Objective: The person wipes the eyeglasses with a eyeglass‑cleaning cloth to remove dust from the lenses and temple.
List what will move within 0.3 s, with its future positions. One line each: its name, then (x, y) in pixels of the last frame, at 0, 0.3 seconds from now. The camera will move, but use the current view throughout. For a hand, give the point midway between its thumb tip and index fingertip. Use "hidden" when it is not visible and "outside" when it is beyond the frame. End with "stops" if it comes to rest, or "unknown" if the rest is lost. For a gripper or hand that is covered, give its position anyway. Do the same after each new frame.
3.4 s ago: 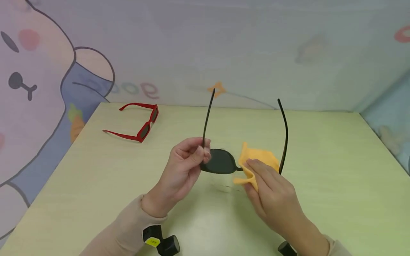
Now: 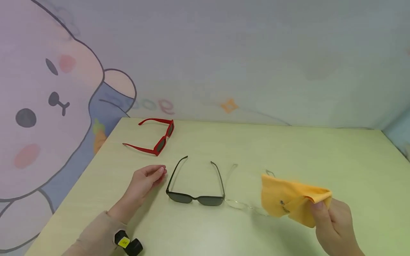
left hand: (165, 165) (157, 152)

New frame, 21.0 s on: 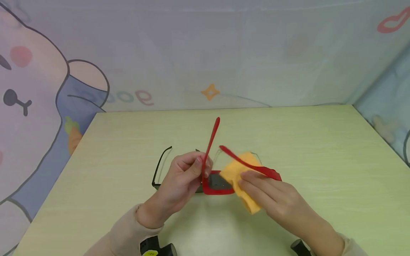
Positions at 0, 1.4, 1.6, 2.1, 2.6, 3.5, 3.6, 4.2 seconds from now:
red sunglasses: (234, 176) (233, 175) (234, 173) (231, 172) (228, 169) (229, 167) (228, 169) (231, 168)
yellow cleaning cloth: (243, 178) (244, 184) (247, 174) (242, 175) (241, 170) (241, 170) (239, 172) (244, 160)
left hand: (207, 161) (196, 155) (197, 156) (194, 153) (192, 151) (193, 149) (192, 150) (197, 152)
right hand: (241, 184) (246, 189) (249, 180) (240, 181) (242, 176) (241, 173) (241, 174) (243, 170)

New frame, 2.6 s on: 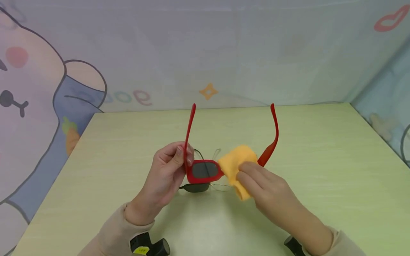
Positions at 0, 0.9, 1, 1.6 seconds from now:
yellow cleaning cloth: (238, 169) (238, 169) (237, 171) (242, 159)

